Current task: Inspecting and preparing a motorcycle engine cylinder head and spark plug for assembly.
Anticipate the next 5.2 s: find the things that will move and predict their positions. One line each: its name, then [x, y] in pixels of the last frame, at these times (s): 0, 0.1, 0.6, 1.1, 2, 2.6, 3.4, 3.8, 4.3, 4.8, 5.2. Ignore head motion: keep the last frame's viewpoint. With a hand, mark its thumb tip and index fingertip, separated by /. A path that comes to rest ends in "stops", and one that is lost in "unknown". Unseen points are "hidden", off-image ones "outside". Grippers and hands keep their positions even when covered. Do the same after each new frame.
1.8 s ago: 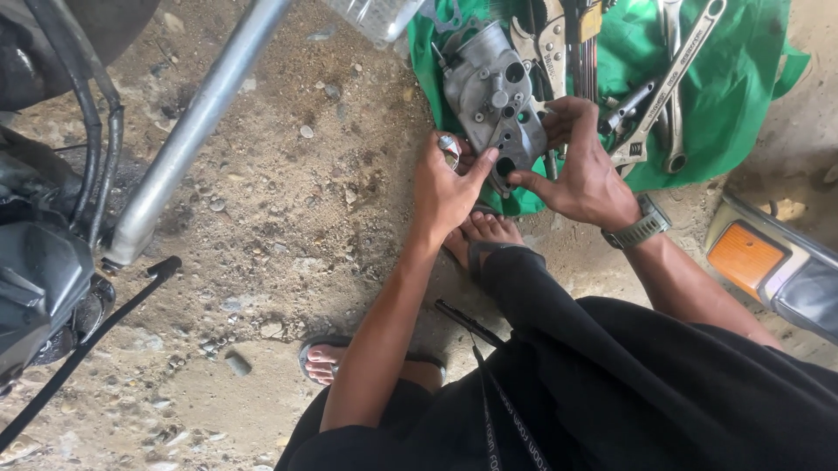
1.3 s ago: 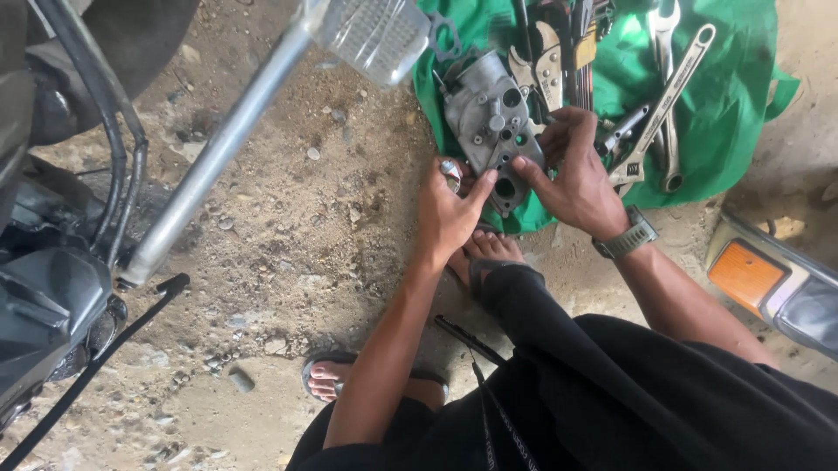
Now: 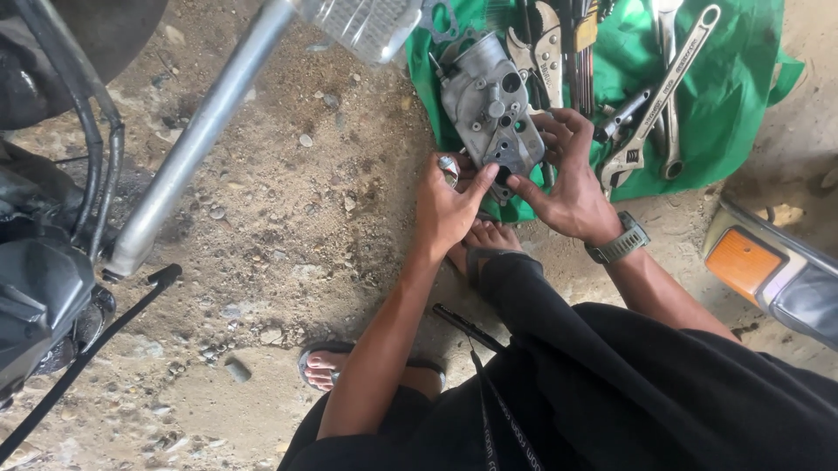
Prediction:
small crumpled sealant tube: [449, 167] [448, 169] [448, 169] [451, 172] [449, 161] [448, 161] [445, 158] [436, 158] [432, 141] [487, 159] [493, 171]
left hand: [499, 170]/[469, 169] [499, 170]/[468, 168] [498, 170]/[467, 167] [500, 186]/[467, 168] [498, 159]/[469, 164] [496, 160]/[468, 164] [493, 159]/[463, 162] [459, 165]/[449, 160] [437, 145]/[436, 131] [483, 169]/[482, 144] [489, 175]/[484, 160]
right hand: [514, 178]/[560, 112] [513, 180]/[558, 113] [511, 188]/[560, 110] [517, 175]/[562, 104] [516, 150]/[565, 95] [507, 138]/[561, 88] [512, 141]/[563, 87] [541, 126]/[594, 78] [582, 123]/[622, 68] [502, 170]/[550, 83] [509, 177]/[553, 91]

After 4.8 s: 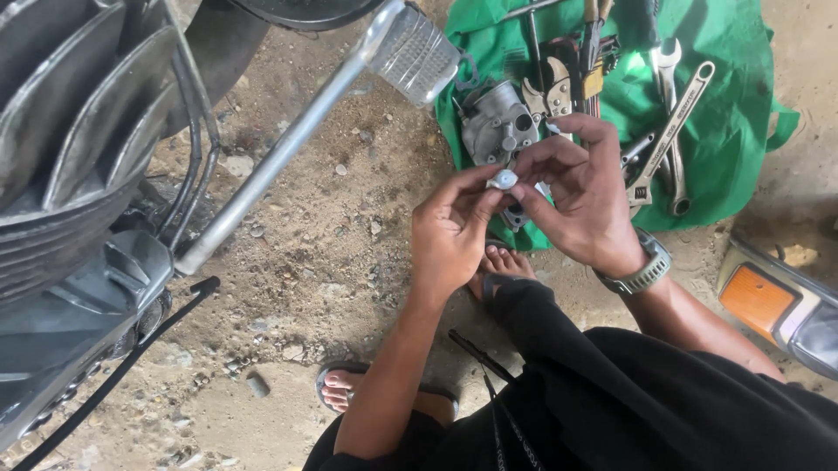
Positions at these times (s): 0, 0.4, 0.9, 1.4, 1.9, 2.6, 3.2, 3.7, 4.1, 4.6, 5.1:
small crumpled sealant tube: [503, 182] [508, 192] [513, 196] [510, 192] [516, 202] [519, 204] [485, 176] [459, 170] [465, 175] stops
left hand: [499, 190]/[498, 169] [504, 196]/[500, 183] [507, 198]/[505, 187] [509, 204]/[506, 190] [513, 213]/[514, 200] [511, 219]/[509, 206] [486, 188]/[487, 177] [457, 176]/[462, 168] [463, 179]/[469, 171] stops
right hand: [516, 191]/[557, 118] [522, 198]/[559, 125] [527, 200]/[558, 136] [525, 204]/[583, 132] [530, 208]/[538, 163] [533, 216]/[525, 191] [569, 209]/[539, 191] [527, 228]/[518, 181] [519, 235]/[512, 188] [517, 236]/[509, 194] [516, 245]/[503, 205]

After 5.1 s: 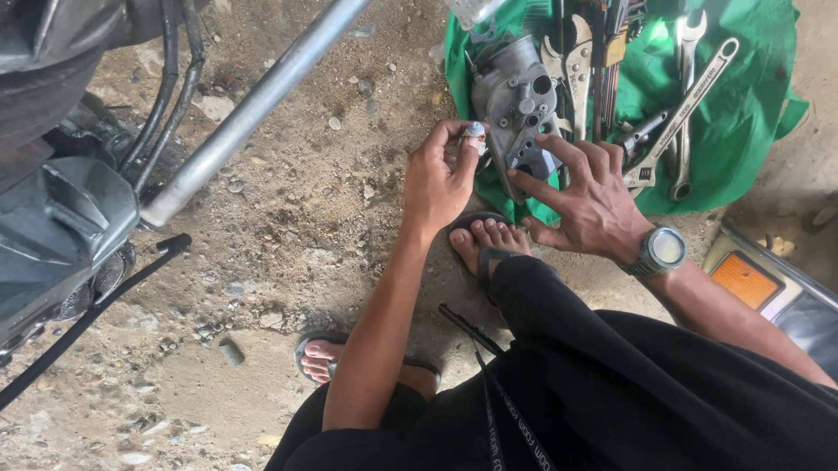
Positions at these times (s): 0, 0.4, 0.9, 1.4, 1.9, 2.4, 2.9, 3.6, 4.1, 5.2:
small crumpled sealant tube: [475, 136] [478, 136] [476, 138] [481, 140] [484, 143] [489, 149] [502, 156] [491, 147] [486, 146] [492, 148]
left hand: [473, 140]/[479, 131] [475, 141]/[482, 132] [473, 142]/[481, 133] [477, 144]/[483, 137] [481, 148]/[486, 139] [487, 153]/[488, 145] [496, 160]/[496, 153] [487, 153]/[488, 147] stops
right hand: [522, 218]/[512, 174] [526, 224]/[515, 181] [536, 230]/[521, 188] [537, 228]/[523, 191] [548, 226]/[531, 185] [548, 220]/[538, 172] [552, 198]/[526, 142] [564, 185]/[530, 150] [539, 200]/[521, 154] [546, 194]/[529, 154]

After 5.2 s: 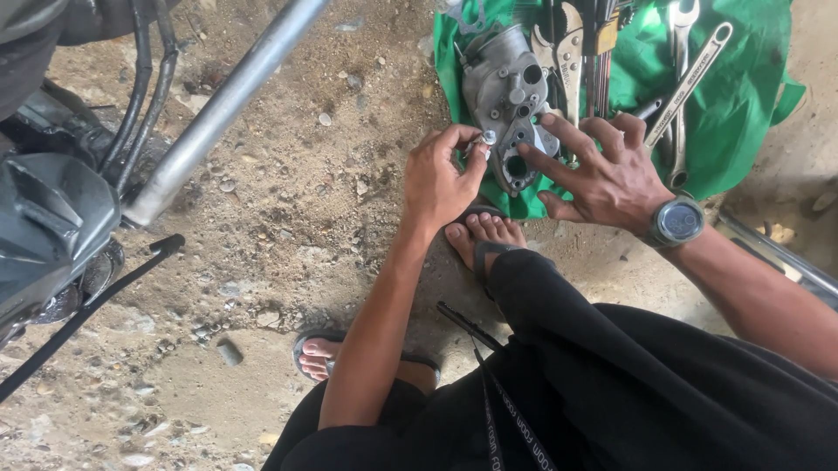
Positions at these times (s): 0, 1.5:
left hand: [482, 149]/[479, 141] [497, 158]/[497, 147]
right hand: [540, 186]/[523, 146] [564, 162]/[521, 139]

